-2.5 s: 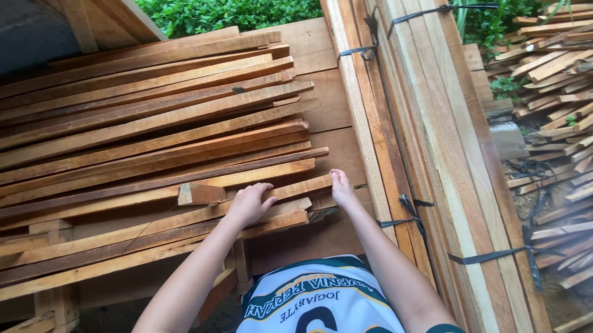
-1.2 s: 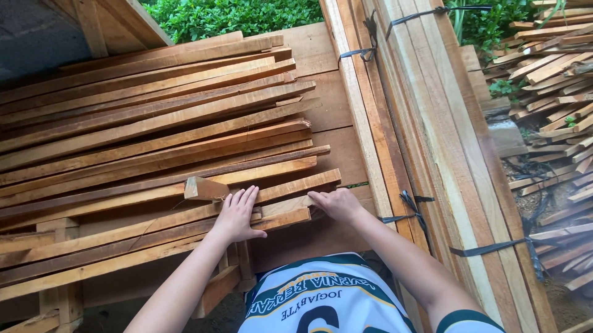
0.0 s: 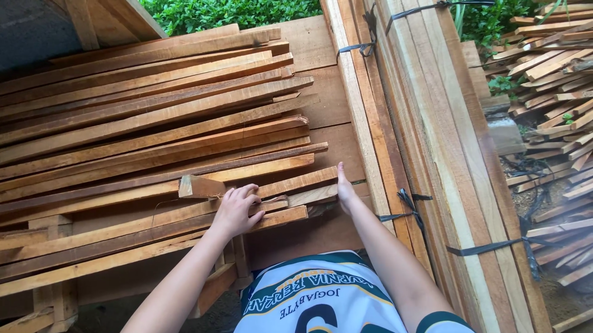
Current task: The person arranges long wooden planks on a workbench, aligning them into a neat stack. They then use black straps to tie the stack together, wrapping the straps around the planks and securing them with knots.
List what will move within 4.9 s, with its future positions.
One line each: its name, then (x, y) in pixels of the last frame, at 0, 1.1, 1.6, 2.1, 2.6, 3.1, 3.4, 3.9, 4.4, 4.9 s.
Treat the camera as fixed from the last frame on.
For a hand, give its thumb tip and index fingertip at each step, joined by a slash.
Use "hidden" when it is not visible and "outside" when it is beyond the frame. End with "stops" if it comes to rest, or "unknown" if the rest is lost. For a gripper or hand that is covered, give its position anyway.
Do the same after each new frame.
left hand: (261, 214)/(257, 203) (261, 215)/(258, 204) (262, 214)/(259, 204) (268, 228)/(263, 202) (267, 225)/(261, 202) (263, 213)/(261, 202) (264, 211)/(261, 201) (266, 212)/(261, 201) (272, 223)/(256, 180) (266, 228)/(260, 185)
right hand: (341, 162)/(336, 172) (320, 218)/(316, 204) (343, 212)/(348, 197) (313, 212)/(319, 207) (353, 166)/(337, 177) (333, 167)/(330, 160) (335, 166)/(324, 166) (274, 213)/(275, 196) (309, 200)/(311, 190) (356, 152)/(342, 154)

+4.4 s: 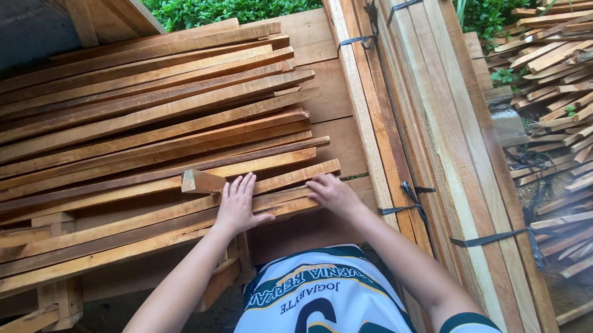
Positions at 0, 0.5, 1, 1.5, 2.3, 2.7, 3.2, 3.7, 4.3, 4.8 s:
left hand: (272, 219)/(254, 175) (266, 223)/(258, 180) (266, 223)/(258, 180) (267, 225)/(259, 180) (261, 232)/(258, 183) (261, 233)/(259, 184) (254, 224)/(248, 210) (295, 215)/(290, 194) (280, 223)/(271, 176) (295, 216)/(288, 201)
right hand: (308, 194)/(310, 184) (354, 145)/(340, 147) (340, 155)/(335, 154) (303, 214)/(303, 197) (285, 218)/(286, 202) (283, 220)/(283, 203) (279, 218)/(277, 201) (314, 208)/(316, 194) (353, 146)/(339, 151) (344, 157)/(332, 161)

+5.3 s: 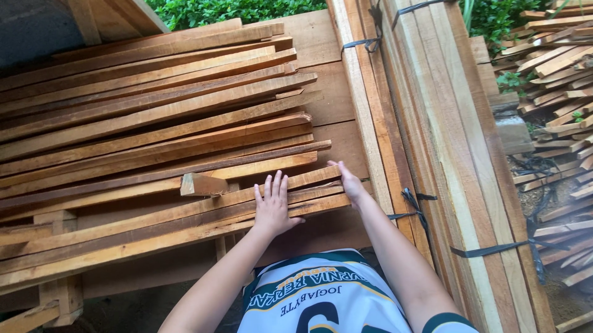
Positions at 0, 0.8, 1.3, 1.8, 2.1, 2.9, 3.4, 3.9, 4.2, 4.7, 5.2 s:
stack of long wooden planks: (162, 229) (161, 230) (144, 236) (110, 245) (111, 242) (110, 243) (108, 244) (86, 249) (95, 248) stops
left hand: (300, 221)/(285, 176) (297, 224)/(281, 177) (244, 216)/(238, 195) (157, 264)/(141, 223) (153, 258)/(143, 223) (109, 268)/(99, 223) (109, 266)/(106, 226) (92, 270)/(92, 263) (54, 260)/(94, 261) (71, 247)/(99, 252) (64, 246)/(93, 253)
right hand: (342, 161)/(329, 161) (347, 154)/(330, 159) (267, 199)/(265, 193) (225, 227)/(226, 213) (222, 228)/(226, 213) (133, 264)/(123, 217) (133, 260)/(120, 223) (106, 273)/(117, 220) (93, 250)/(134, 226) (87, 251)/(131, 231) (86, 246)/(131, 229)

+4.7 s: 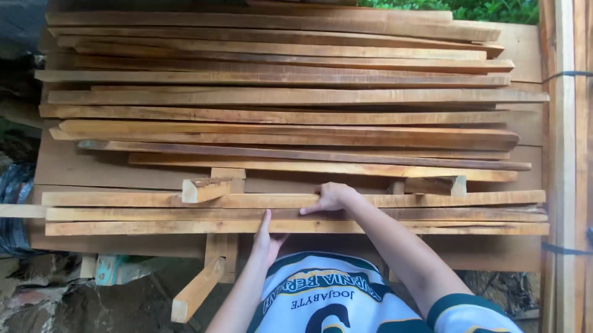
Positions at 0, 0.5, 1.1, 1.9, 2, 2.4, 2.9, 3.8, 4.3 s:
stack of long wooden planks: (292, 215) (291, 213) (293, 222) (290, 224) (287, 224) (289, 225) (296, 228) (311, 211) (304, 208)
left hand: (269, 206)/(271, 214) (269, 205)/(270, 214) (272, 212)/(271, 221) (260, 214)/(269, 228) (258, 213)/(268, 228) (258, 211)/(267, 228) (293, 237)/(299, 255) (328, 209)/(311, 200) (328, 209)/(313, 202)
right hand: (300, 215)/(317, 202) (297, 210)/(317, 200) (296, 223)/(315, 212) (299, 225)/(316, 214) (299, 225)/(317, 216) (300, 226)/(319, 217) (340, 226)/(343, 236) (379, 211)/(367, 216) (364, 210)/(356, 218)

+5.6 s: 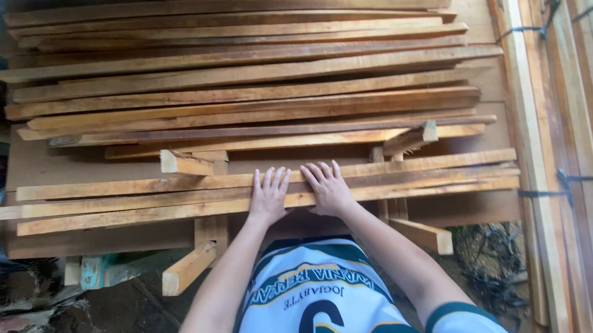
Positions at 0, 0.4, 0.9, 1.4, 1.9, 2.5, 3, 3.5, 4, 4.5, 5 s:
stack of long wooden planks: (273, 190) (271, 189) (260, 194) (232, 199) (202, 198) (186, 204) (188, 203) (183, 203) (187, 204) (193, 202) (253, 191)
left hand: (284, 209)/(288, 171) (271, 222)/(272, 222) (263, 197)/(273, 195) (164, 280)/(176, 273) (113, 227)/(144, 215) (110, 221)/(143, 207) (111, 226)/(144, 210) (110, 231)/(144, 213) (113, 230)/(148, 211) (129, 212)/(158, 214) (183, 258)/(192, 269)
right hand: (312, 211)/(304, 167) (286, 192)/(306, 175) (276, 193)/(283, 171) (172, 215)/(164, 183) (117, 198)/(161, 184) (109, 184)/(153, 182) (106, 202)/(143, 189) (101, 202)/(134, 192) (113, 197)/(145, 190) (127, 192)/(160, 189) (264, 206)/(262, 206)

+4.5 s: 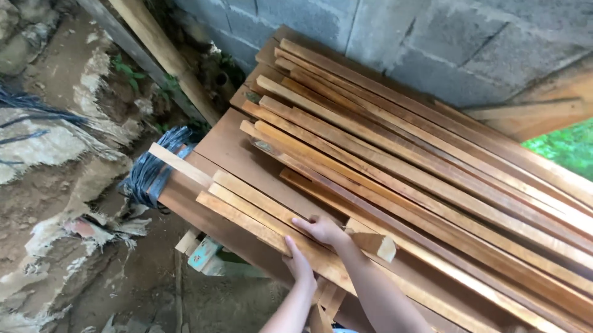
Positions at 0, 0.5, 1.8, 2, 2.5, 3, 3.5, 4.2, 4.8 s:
stack of long wooden planks: (338, 265) (401, 296) (418, 304) (422, 305) (416, 303) (434, 311) (417, 303) (411, 297) (408, 297)
left hand: (287, 239)/(294, 248) (278, 295)/(280, 312) (385, 282)/(380, 280) (387, 286)/(386, 285) (382, 282)/(378, 282) outside/(423, 313) (398, 318)/(418, 279) (403, 315)/(416, 273) (311, 276)/(319, 236)
right hand: (296, 222)/(309, 228) (406, 318)/(402, 316) outside (442, 296)/(449, 290) (424, 291)/(433, 300) outside/(457, 296) outside/(452, 298) (423, 328)/(439, 294) (352, 286)/(378, 259)

